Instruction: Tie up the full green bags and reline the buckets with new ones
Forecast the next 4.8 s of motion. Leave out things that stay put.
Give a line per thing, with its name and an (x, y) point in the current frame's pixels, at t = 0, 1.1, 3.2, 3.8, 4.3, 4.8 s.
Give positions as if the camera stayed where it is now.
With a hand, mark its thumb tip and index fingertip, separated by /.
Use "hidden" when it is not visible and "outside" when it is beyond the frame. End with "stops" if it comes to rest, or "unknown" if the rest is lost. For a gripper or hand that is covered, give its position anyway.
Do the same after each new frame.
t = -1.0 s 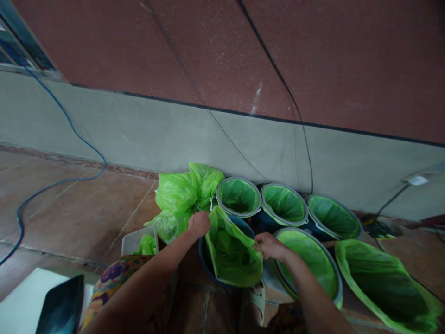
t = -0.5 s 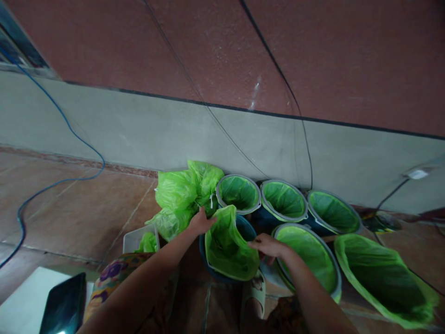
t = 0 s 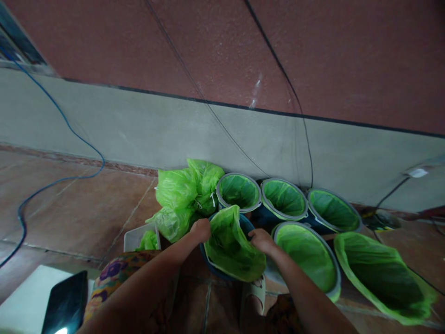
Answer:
right hand: (252, 244)/(248, 237) (250, 241)/(252, 236) (246, 247)/(252, 252) (255, 207)/(250, 203) (237, 208)/(233, 211) (252, 200)/(248, 200)

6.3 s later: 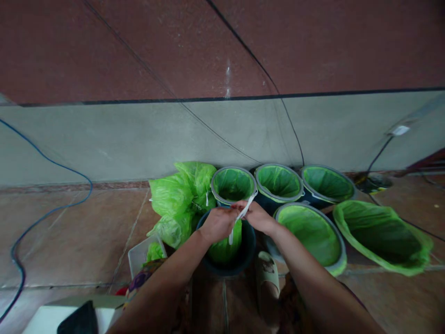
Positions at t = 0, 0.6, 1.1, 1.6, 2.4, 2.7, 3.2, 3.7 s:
left hand: (234, 219)/(239, 220) (239, 215)/(242, 212) (218, 211)/(222, 213) (204, 202)/(207, 201) (227, 212)/(230, 208) (234, 214)/(235, 218) (241, 225)/(240, 230) (234, 215)/(234, 219)
right hand: (237, 213)/(231, 211) (236, 215)/(232, 216) (248, 215)/(247, 218) (252, 227)/(253, 230) (230, 207)/(235, 218) (235, 204)/(236, 207) (233, 207)/(231, 206) (238, 217)/(238, 223)

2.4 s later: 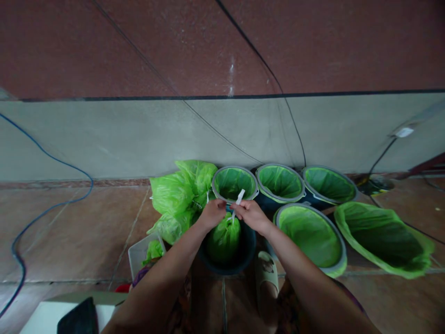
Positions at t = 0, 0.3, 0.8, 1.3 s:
left hand: (228, 212)/(231, 207) (236, 213)/(236, 218) (243, 224)/(241, 230) (235, 214)/(236, 218)
right hand: (232, 206)/(237, 217) (237, 203)/(237, 207) (235, 206)/(233, 205) (240, 216)/(239, 223)

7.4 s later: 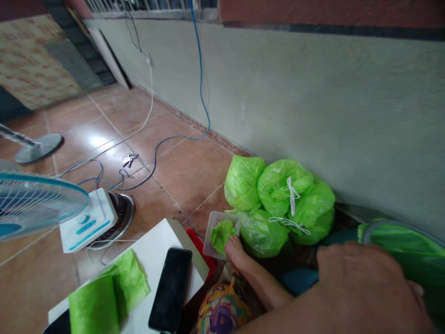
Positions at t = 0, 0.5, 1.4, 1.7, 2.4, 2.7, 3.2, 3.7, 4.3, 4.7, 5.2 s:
empty green bin liner: (222, 235) (255, 235) hidden hidden hidden hidden hidden hidden hidden hidden hidden
left hand: (432, 292)/(383, 270) (391, 252)/(355, 222) unknown
right hand: (223, 253)/(224, 256) (293, 244)/(283, 233) unknown

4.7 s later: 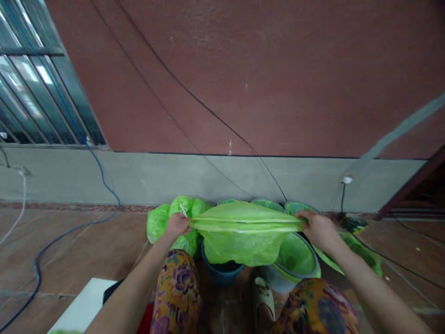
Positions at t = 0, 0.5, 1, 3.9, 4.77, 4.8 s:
empty green bin liner: (243, 232) (245, 251) (244, 258) (206, 256) (229, 241) (229, 242)
left hand: (190, 219)/(190, 221) (193, 228)/(191, 229) (197, 229)/(196, 230) (166, 250)/(167, 240) (185, 237)/(185, 231) (184, 236)/(185, 230)
right hand: (306, 223)/(295, 216) (297, 236)/(289, 229) (297, 238)/(289, 231) (237, 240)/(233, 240) (282, 229)/(280, 215) (280, 232)/(279, 215)

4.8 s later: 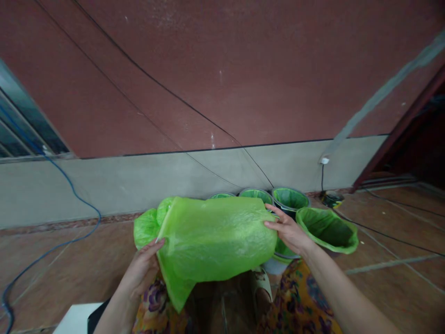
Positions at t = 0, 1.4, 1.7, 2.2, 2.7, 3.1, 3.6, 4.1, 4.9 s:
empty green bin liner: (217, 241) (184, 241) (204, 255) (223, 247) (221, 247) (217, 246) (228, 246) (226, 245) (221, 251)
left hand: (168, 244)/(169, 237) (92, 252)/(109, 248) (158, 234)/(159, 208) (171, 240)/(170, 216) (167, 238)/(162, 225) (164, 238)/(166, 236) (172, 249)/(175, 240) unknown
right hand: (267, 223)/(265, 205) (271, 244)/(261, 227) (268, 240)/(267, 241) (274, 219)/(272, 222) (267, 220)/(265, 224) (266, 247)/(262, 242) (275, 233)/(279, 214) (278, 239)/(270, 229) (273, 247)/(263, 234)

